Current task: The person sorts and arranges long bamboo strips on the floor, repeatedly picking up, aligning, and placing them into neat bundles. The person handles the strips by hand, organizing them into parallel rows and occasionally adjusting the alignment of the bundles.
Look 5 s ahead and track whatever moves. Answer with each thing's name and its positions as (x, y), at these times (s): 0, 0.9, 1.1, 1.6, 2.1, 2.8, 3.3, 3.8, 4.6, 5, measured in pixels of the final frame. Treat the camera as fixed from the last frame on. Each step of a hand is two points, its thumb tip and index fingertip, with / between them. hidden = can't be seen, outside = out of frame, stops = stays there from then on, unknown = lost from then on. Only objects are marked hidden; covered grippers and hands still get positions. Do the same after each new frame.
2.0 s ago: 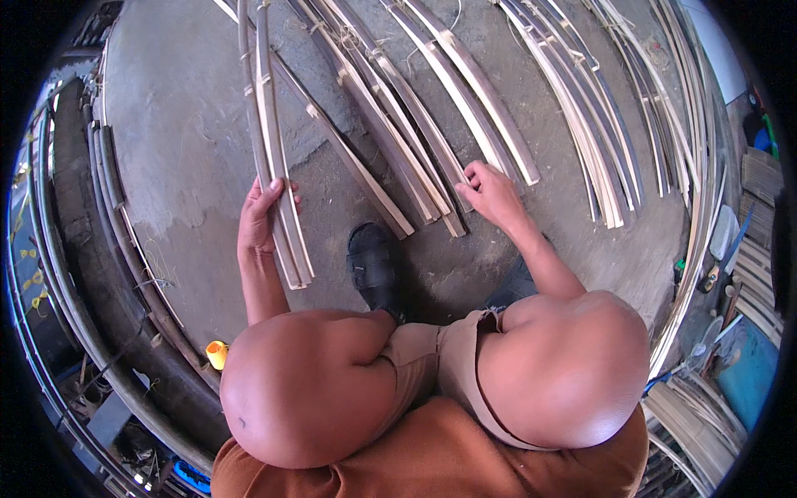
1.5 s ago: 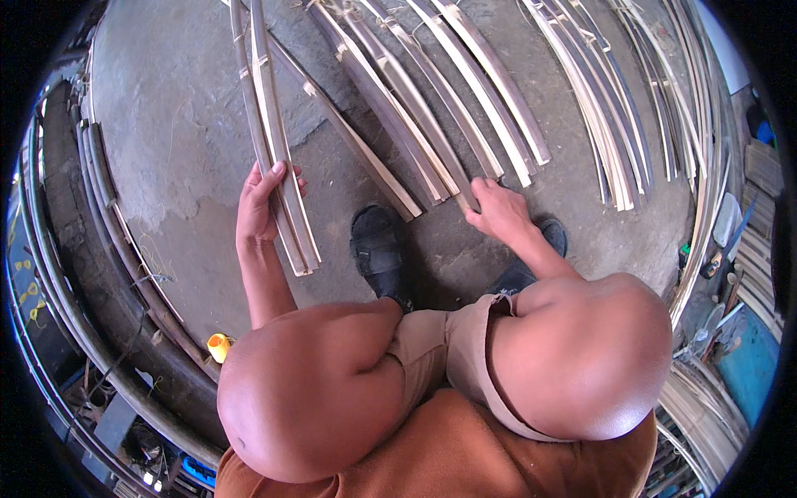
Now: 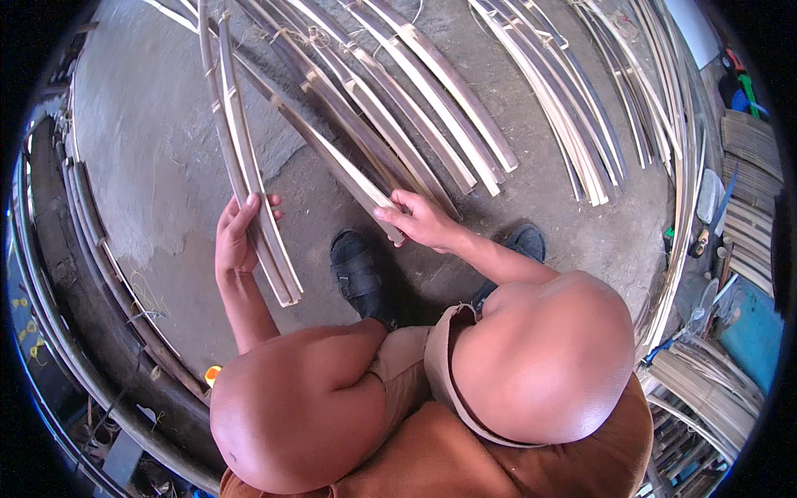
bundle of bamboo strips: (280, 102) (286, 71) (300, 67) (290, 78) (297, 92) (285, 99) (262, 94) (261, 85) (267, 79) (285, 80)
pale bamboo strip: (230, 97) (257, 77) (258, 94) (264, 93) (267, 97) (270, 101) (260, 100) (243, 96) (235, 106) (239, 108)
piece of twine: hidden hidden hidden hidden hidden (252, 32) (236, 39) (233, 48) stops
left hand: (253, 195)/(260, 185) (324, 146)/(324, 139) (318, 158)/(318, 156) (324, 162)/(324, 155) (329, 166)/(331, 162) (341, 170)/(353, 173) (269, 103)/(271, 90) (237, 116)/(255, 100) (230, 130)/(232, 112) (263, 115)/(263, 112)
right hand: (380, 216)/(380, 214) (391, 212)/(377, 198) (406, 192)/(390, 184) (406, 189)/(378, 191) (390, 197)/(384, 186) (375, 220)/(370, 226) (418, 251)/(412, 261) (416, 242)/(408, 246) (406, 242)/(399, 241) (387, 237)/(395, 231)

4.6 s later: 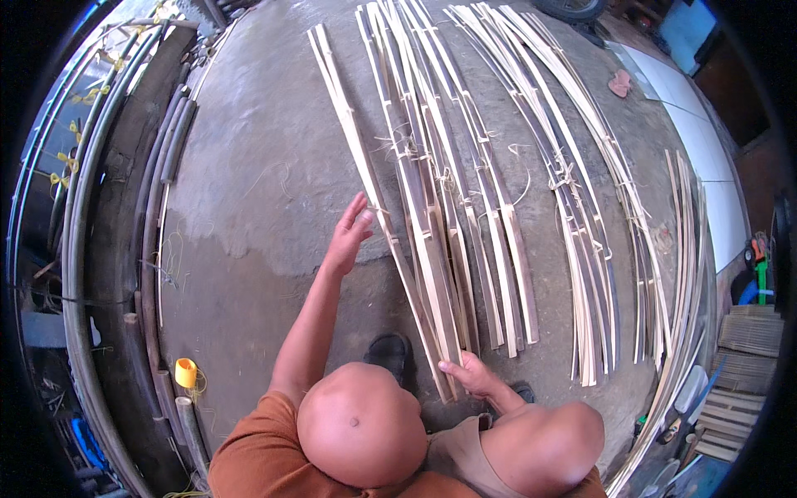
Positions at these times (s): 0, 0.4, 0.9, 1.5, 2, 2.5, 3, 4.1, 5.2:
bundle of bamboo strips: (420, 199) (416, 202) (415, 193) (403, 194) (401, 194) (403, 201) (408, 199) (410, 213) (408, 213)
pale bamboo strip: (374, 193) (379, 199) (380, 201) (379, 207) (375, 207) (377, 212) (382, 211) stops
left hand: (365, 211)/(369, 197) (396, 219)/(395, 216) (588, 290)/(609, 253) (400, 278)/(388, 266) (391, 276)/(390, 274) stops
right hand: (442, 366)/(434, 363) (427, 356)/(430, 354) (424, 349)/(426, 344) (416, 335)/(413, 336) (408, 339)/(408, 334) (415, 335)/(409, 337) (423, 337)/(419, 337) (416, 336)/(412, 330) (414, 340)/(410, 330)

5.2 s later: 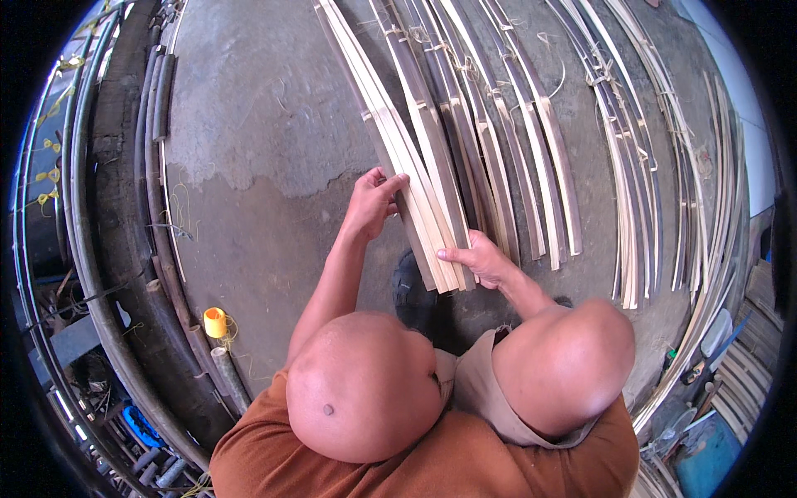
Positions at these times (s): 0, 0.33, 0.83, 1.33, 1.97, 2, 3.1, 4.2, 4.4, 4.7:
bundle of bamboo strips: (420, 106) (422, 107) (423, 105) (420, 92) (408, 82) (406, 82) (408, 79) (414, 74) (407, 76) (414, 79)
dark bamboo strip: (367, 117) (367, 120) (367, 121) (343, 121) (261, 136) (257, 138) (256, 115) stops
pale bamboo strip: (377, 117) (378, 118) (378, 118) (380, 119) (358, 95) (354, 96) (289, 85) stops
pale bamboo strip: (385, 115) (386, 116) (387, 116) (390, 116) (371, 92) (368, 93) (370, 92) (248, 89) stops
pale bamboo strip: (392, 112) (393, 113) (394, 112) (396, 112) (375, 88) (372, 89) (377, 88) (384, 81) (377, 85) (360, 76)
left hand: (405, 176)/(403, 172) (397, 177)/(405, 177) (396, 175)/(406, 177) (360, 174)/(367, 172) (266, 206)/(259, 203) (274, 200)/(268, 197) (377, 137)/(364, 138) (311, 157)/(304, 154) (401, 141)/(407, 144) (394, 138)/(398, 138)

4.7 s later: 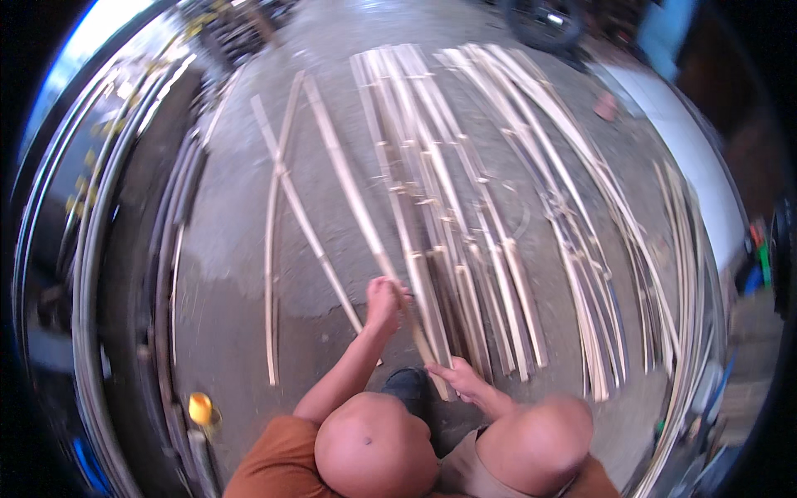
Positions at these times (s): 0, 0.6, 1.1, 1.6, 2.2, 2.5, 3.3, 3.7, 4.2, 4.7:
bundle of bamboo strips: (406, 230) (412, 211) (434, 208) (457, 209) (421, 233) (420, 244) (465, 247) (456, 262) (457, 257) (470, 262)
pale bamboo strip: (365, 224) (469, 182) (618, 197) (675, 217) hidden hidden hidden hidden hidden hidden
piece of twine: (394, 190) (411, 190) hidden hidden hidden (412, 188) (482, 272) (475, 305) (477, 303) (496, 309)
left hand: (388, 279)/(391, 278) (478, 201)/(469, 191) (625, 207)/(619, 199) (684, 257)/(670, 255) (437, 250)/(435, 247) (427, 300)/(431, 301) (497, 289)/(499, 294) (499, 331)/(499, 332) (492, 321)/(493, 323) (503, 335)/(503, 333)
right hand: (428, 364)/(429, 366) (435, 364)/(430, 370) (449, 367)/(441, 375) (462, 364)/(449, 373) (455, 346)/(436, 367) (453, 348)/(439, 366) (529, 302)/(529, 294) (480, 294)/(482, 298) (494, 306)/(486, 314) (506, 302)/(501, 306)

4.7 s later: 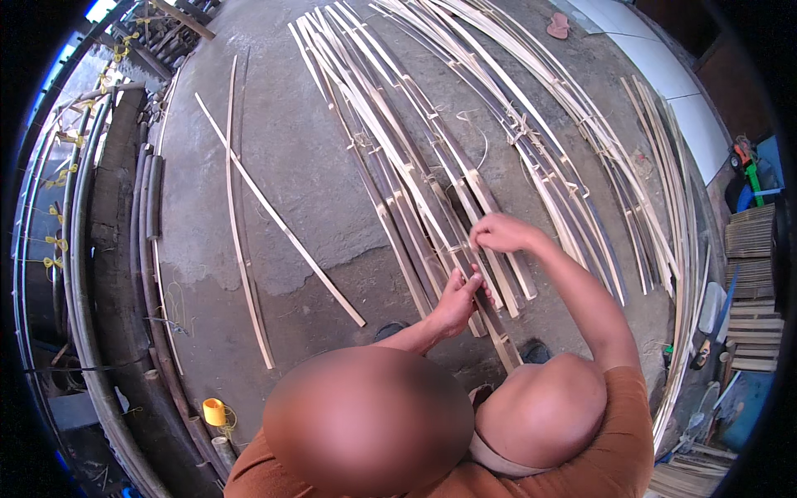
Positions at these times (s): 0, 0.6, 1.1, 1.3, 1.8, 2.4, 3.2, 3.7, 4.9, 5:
bundle of bamboo strips: (426, 202) (421, 202) (415, 186) (412, 183) (423, 206) (420, 203) (397, 152) (383, 186) (386, 199) (389, 202)
piece of twine: (463, 245) (463, 257) (454, 258) (455, 249) (452, 247) (450, 256) (514, 194) stops
left hand: (477, 272)/(477, 269) (476, 275)/(480, 272) (479, 285)/(481, 287) (469, 268)/(474, 269) (477, 275)/(481, 281) (476, 278)/(481, 283) (428, 180)/(436, 186) (412, 231)/(411, 234) (397, 244)/(401, 245) (397, 244)/(402, 245)
right hand: (472, 237)/(469, 242) (468, 222)/(464, 205) (456, 261)/(462, 253) (466, 256)/(468, 258) (456, 242)/(464, 251) (459, 252)/(461, 238) (509, 322)/(506, 294) (426, 276)/(421, 282) (442, 271)/(426, 280) (439, 274)/(425, 282)

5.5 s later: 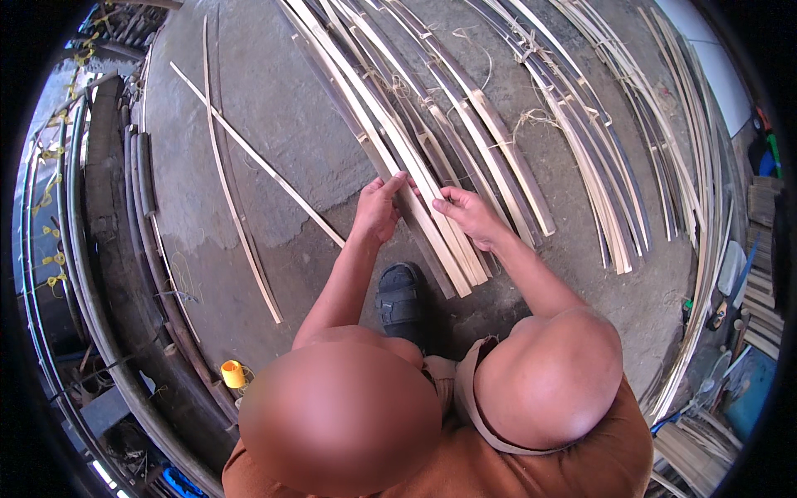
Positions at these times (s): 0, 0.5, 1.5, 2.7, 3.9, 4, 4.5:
bundle of bamboo strips: (392, 143) (374, 128) (392, 110) (374, 127) (362, 107) (358, 109) (349, 113)
pale bamboo strip: (401, 137) (411, 109) (651, 66) hidden hidden hidden hidden
dark bamboo strip: hidden hidden hidden (365, 130) (248, 167) stops
left hand: (401, 175)/(406, 175) (409, 179)/(407, 175) (425, 161)/(422, 158) (406, 175)/(411, 177) (290, 189)/(284, 186) (286, 193)/(282, 191) (304, 180)/(287, 183)
right hand: (435, 203)/(430, 204) (460, 193)/(462, 202) (697, 169)/(698, 157) (458, 236)/(458, 222) (447, 245)/(451, 248) (444, 247)/(447, 248) (427, 254)/(425, 255)

